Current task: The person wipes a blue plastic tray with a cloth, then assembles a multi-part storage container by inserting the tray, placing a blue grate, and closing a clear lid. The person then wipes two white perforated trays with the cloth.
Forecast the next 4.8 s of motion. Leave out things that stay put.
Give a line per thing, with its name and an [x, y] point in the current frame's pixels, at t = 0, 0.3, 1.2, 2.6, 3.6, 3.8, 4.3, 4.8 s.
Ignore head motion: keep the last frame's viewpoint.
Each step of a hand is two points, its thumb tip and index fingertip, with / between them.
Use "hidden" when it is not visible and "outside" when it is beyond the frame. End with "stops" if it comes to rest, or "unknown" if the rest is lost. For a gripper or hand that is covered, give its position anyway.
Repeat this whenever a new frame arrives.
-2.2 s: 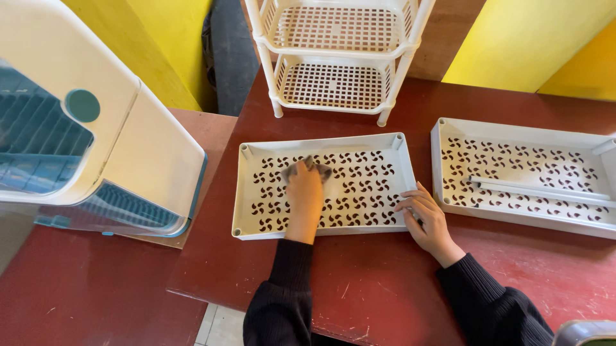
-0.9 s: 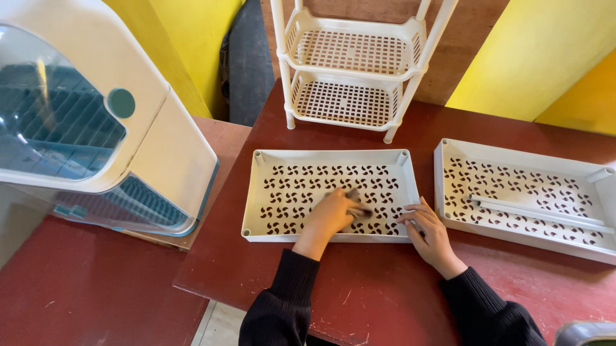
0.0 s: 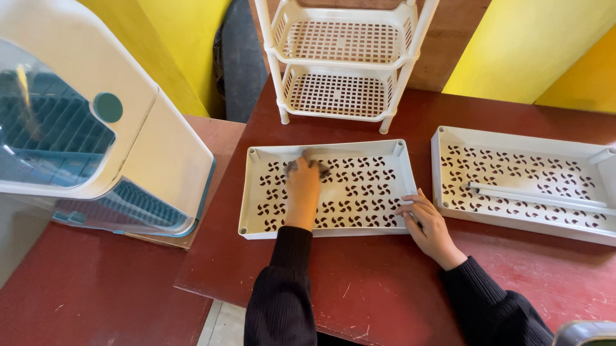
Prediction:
gray-brown cloth: [307, 167] [318, 177] [340, 186] [320, 203] [308, 201] [304, 218] [279, 174] [273, 220]
white perforated tray: [327, 190] [327, 191] [327, 189] [343, 196] [346, 195] stops
left hand: [318, 170]/[314, 162] [337, 180]/[329, 175] [252, 185]/[239, 171] [261, 199]/[264, 167] [262, 199]/[265, 167] [262, 198]/[265, 167] [266, 184]/[265, 167] [264, 177]/[265, 165]
right hand: [407, 213]/[400, 214] [406, 214]/[399, 215] [401, 214]/[391, 205] [321, 217]/[313, 189] [315, 220]/[297, 193] [316, 231]/[291, 211] [289, 183]/[276, 167] [283, 224]/[268, 219]

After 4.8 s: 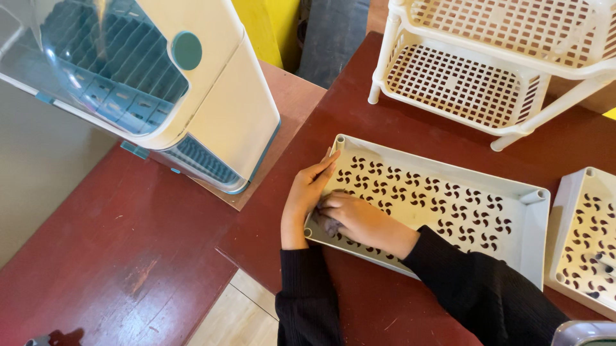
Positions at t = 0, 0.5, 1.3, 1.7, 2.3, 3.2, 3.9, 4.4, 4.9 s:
gray-brown cloth: [329, 215] [334, 212] [351, 167] [350, 171] [351, 175] [444, 193] [507, 205] [492, 265] [494, 191]
left hand: [333, 166]/[337, 151] [334, 166]/[339, 152] [335, 167]/[340, 152] [335, 167]/[341, 152] [334, 167]/[339, 153] [331, 181]/[341, 153] stops
right hand: [339, 224]/[324, 214] [345, 218]/[331, 205] [348, 187]/[352, 151] [346, 187]/[348, 157] [350, 187]/[349, 168] [451, 203]/[450, 178] [516, 219]/[524, 210] [479, 256]/[489, 253] [493, 210]/[498, 196]

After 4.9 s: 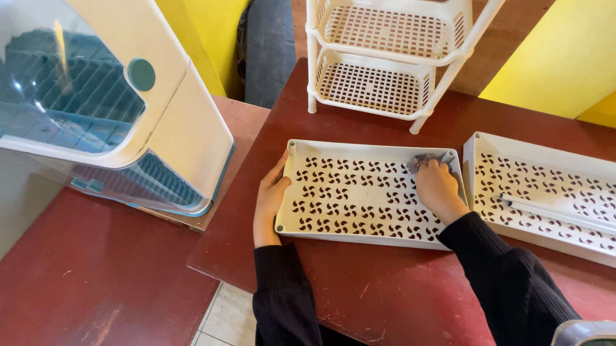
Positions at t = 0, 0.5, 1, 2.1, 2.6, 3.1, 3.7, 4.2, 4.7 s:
gray-brown cloth: [421, 164] [380, 161] [433, 160] [359, 209] [389, 182] [391, 178] [369, 201] [349, 205] [327, 207]
white perforated tray: [370, 195] [376, 191] [374, 192] [377, 192] [376, 190] [378, 191] stops
left hand: [290, 182]/[289, 153] [291, 181]/[291, 153] [292, 181]/[290, 153] [294, 179]/[291, 151] [295, 187]/[289, 149] [312, 188]/[294, 144] [313, 190]/[295, 148] [320, 191]/[291, 148] [319, 188]/[294, 145]
right hand: [423, 179]/[425, 168] [376, 182]/[374, 165] [427, 174]/[435, 165] [366, 223]/[357, 217] [385, 200]/[380, 182] [384, 197]/[383, 174] [378, 216]/[360, 202] [375, 220]/[344, 217] [342, 221]/[317, 217]

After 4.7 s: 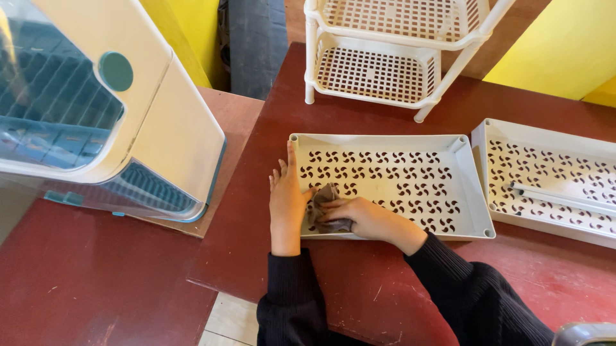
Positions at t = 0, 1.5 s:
gray-brown cloth: [328, 210] [362, 222]
left hand: [317, 187]/[288, 142] [295, 175]/[293, 142]
right hand: [346, 224]/[319, 221] [386, 235]/[360, 235]

